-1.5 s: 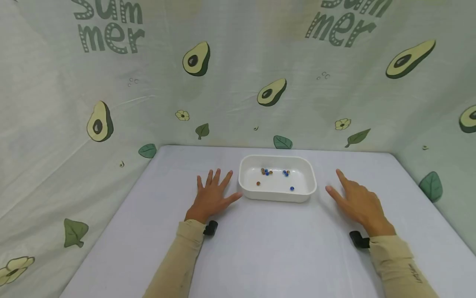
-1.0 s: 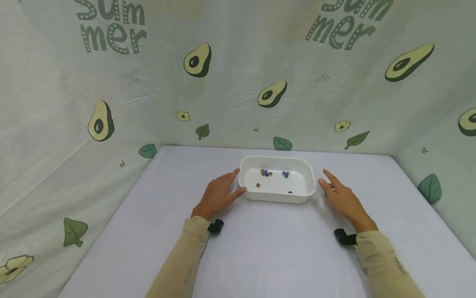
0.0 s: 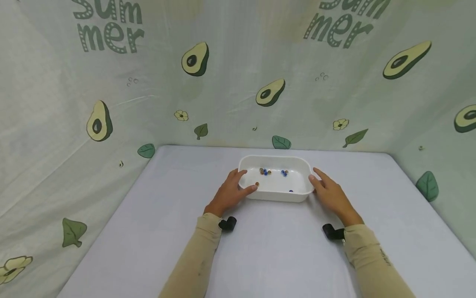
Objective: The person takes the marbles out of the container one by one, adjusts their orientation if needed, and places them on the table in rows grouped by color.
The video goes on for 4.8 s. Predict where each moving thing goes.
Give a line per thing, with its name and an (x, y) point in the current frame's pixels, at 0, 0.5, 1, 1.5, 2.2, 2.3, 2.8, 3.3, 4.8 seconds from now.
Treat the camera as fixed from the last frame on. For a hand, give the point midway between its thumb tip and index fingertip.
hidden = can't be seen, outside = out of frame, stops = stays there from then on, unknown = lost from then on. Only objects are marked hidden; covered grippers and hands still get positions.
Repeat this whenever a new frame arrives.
right hand: (316, 173) (315, 175) (315, 175) (318, 176) (326, 170) (327, 167) (320, 155) (304, 152) (279, 165)

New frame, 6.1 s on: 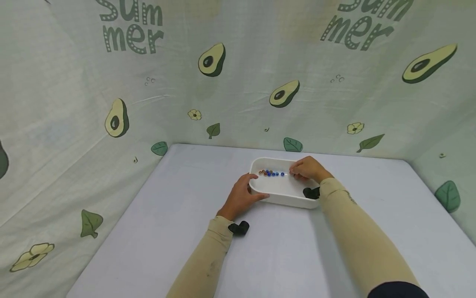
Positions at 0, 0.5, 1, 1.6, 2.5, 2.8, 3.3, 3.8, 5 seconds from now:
amber glass marble: (292, 175) (293, 174) (294, 177) (290, 179) (286, 182) (286, 182) (287, 175) (285, 164) (292, 164)
right hand: (294, 173) (295, 172) (295, 174) (293, 179) (288, 182) (288, 184) (289, 175) (288, 163) (295, 161)

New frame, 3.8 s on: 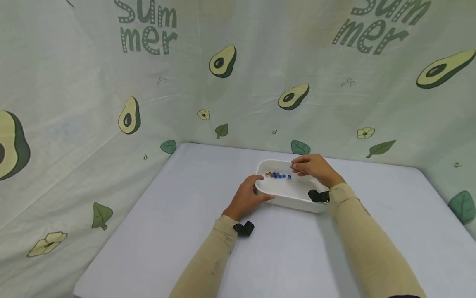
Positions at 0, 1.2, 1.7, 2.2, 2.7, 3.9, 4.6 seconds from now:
amber glass marble: (292, 166) (299, 166) (297, 173) (298, 175) (292, 180) (272, 202) (265, 211)
right hand: (295, 166) (303, 164) (302, 171) (303, 175) (298, 181) (274, 205) (267, 214)

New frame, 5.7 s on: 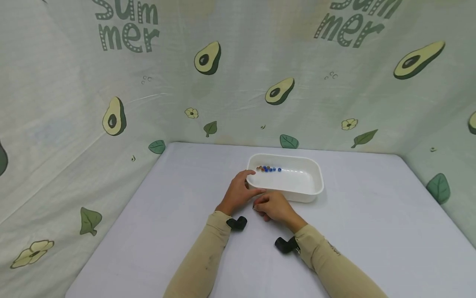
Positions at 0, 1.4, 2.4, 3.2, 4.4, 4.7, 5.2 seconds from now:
right hand: (255, 209) (265, 207) (274, 207) (287, 171) (276, 158) (274, 161) (272, 168)

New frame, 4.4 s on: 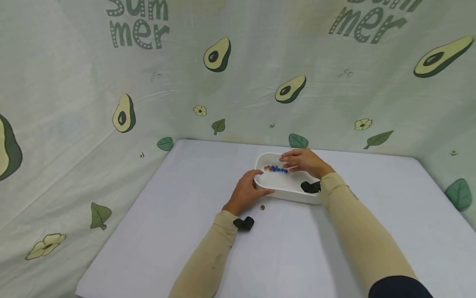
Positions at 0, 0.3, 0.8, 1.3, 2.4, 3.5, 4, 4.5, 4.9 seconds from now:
amber glass marble: hidden hidden hidden hidden (269, 169) (273, 162) (280, 161) (281, 158) (284, 157)
right hand: (286, 159) (283, 162) (281, 168) (279, 168) (271, 171) (276, 163) (281, 161) (284, 156) (287, 156)

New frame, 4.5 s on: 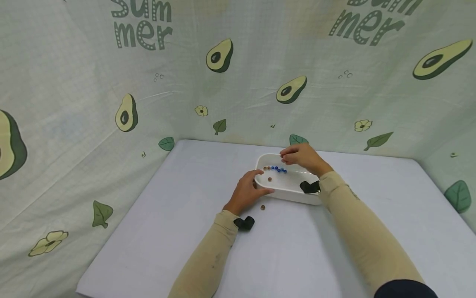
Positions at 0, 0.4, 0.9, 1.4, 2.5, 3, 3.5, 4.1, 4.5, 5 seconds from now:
amber glass marble: (282, 157) (284, 156) (289, 159) (291, 168) (282, 194) (275, 200) (273, 203) (270, 205) stops
right hand: (285, 156) (288, 155) (292, 157) (295, 167) (286, 196) (279, 203) (276, 204) (272, 207) stops

